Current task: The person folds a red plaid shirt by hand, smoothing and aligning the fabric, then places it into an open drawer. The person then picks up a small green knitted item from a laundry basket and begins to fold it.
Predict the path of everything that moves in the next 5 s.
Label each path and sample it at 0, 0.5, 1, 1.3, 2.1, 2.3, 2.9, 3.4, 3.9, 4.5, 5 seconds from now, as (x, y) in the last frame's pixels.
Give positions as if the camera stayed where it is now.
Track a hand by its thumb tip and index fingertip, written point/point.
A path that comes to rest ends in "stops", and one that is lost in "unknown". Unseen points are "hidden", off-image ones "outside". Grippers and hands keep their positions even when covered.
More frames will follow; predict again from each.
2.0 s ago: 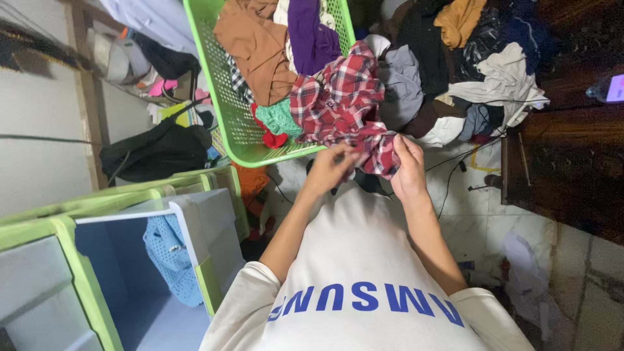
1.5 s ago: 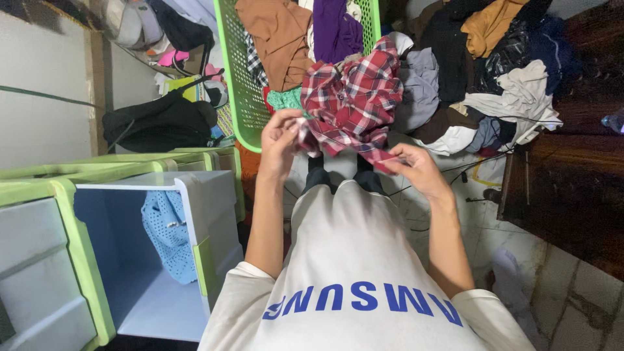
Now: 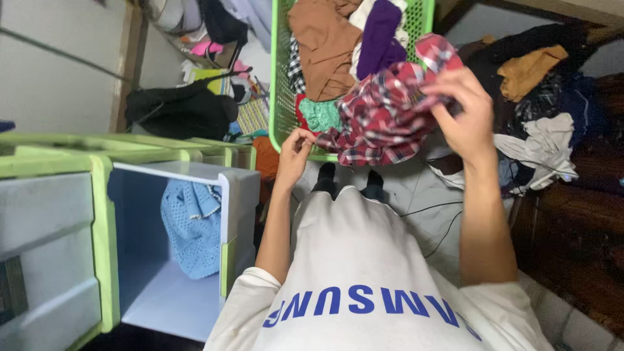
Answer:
red plaid shirt: (385, 112) (442, 146) (443, 161) (404, 151) (455, 129) (420, 140) (420, 143) (442, 144) (403, 153) (449, 160) (365, 172)
left hand: (311, 139)/(314, 140) (381, 127)/(377, 110) (367, 128)/(369, 131) (359, 141)/(355, 149) (346, 130)/(343, 137) (319, 116)/(323, 127) (346, 120)/(344, 133) (374, 151)/(378, 151) (352, 127)/(364, 125) (392, 202)/(390, 163) (357, 194)/(365, 187)
right hand: (439, 105)/(432, 94) (488, 192)/(491, 178) (510, 182)/(511, 186) (424, 190)/(424, 187) (510, 143)/(532, 129) (475, 153)/(498, 145) (497, 136)/(487, 146) (523, 139)/(503, 150) (445, 184)/(449, 164) (582, 164)/(547, 125) (380, 196)/(367, 145)

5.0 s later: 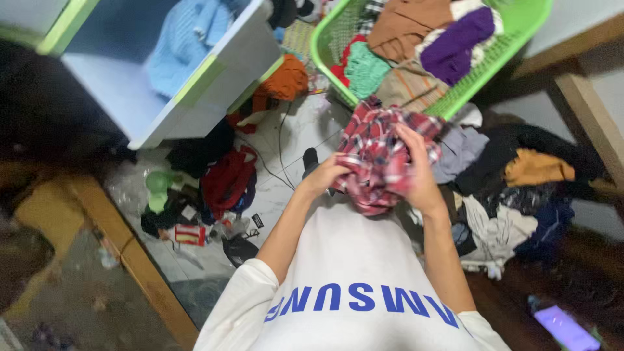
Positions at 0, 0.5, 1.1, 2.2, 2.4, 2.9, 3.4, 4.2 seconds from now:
red plaid shirt: (380, 156) (300, 152) (283, 87) (214, 48) (216, 45) (217, 40) (216, 54) (216, 54)
left hand: (352, 171)/(363, 169) (222, 167)/(228, 156) (222, 123)/(219, 109) (171, 84)/(167, 75) (151, 72)/(153, 56) (122, 71)/(103, 39) (180, 52)/(162, 14) (410, 45)/(430, 31)
right hand: (382, 187)/(401, 133) (294, 139)/(286, 129) (255, 106)/(250, 96) (172, 63)/(159, 40) (181, 62)/(178, 55) (160, 6)/outside (255, 39)/(252, 5) (466, 96)/(488, 89)

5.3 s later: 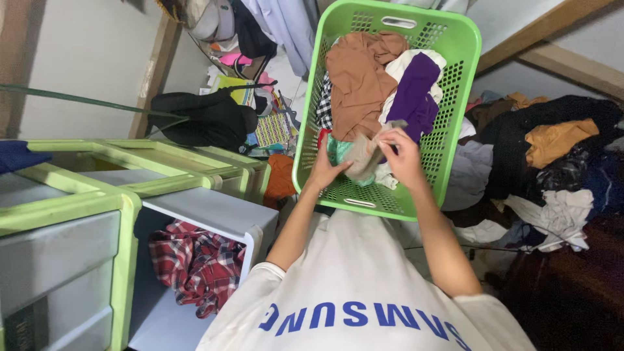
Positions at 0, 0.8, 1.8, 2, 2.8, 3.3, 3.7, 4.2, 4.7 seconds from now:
beige cloth with orange stripes: (369, 154) (396, 179) (354, 215) (355, 212) (361, 179) (361, 179) hidden hidden hidden
mint green knitted item: (340, 152) (340, 152) (340, 152) (340, 152) (340, 152) (351, 147) (345, 170) (344, 201) (351, 222)
left hand: (351, 162)/(326, 133) (345, 183)/(349, 171) (340, 212)/(339, 206) (343, 208)/(339, 204) (336, 163)/(331, 140) (334, 153)/(324, 140) (305, 146)/(323, 139) (321, 198)/(322, 195) (308, 257)/(314, 235)
right hand: (380, 144)/(380, 141) (471, 200)/(459, 195) (373, 225)/(375, 212) (379, 223)/(378, 209) (355, 156)/(351, 140) (348, 140)/(344, 136) (390, 157)/(374, 170) (357, 208)/(353, 197) (393, 236)/(390, 222)

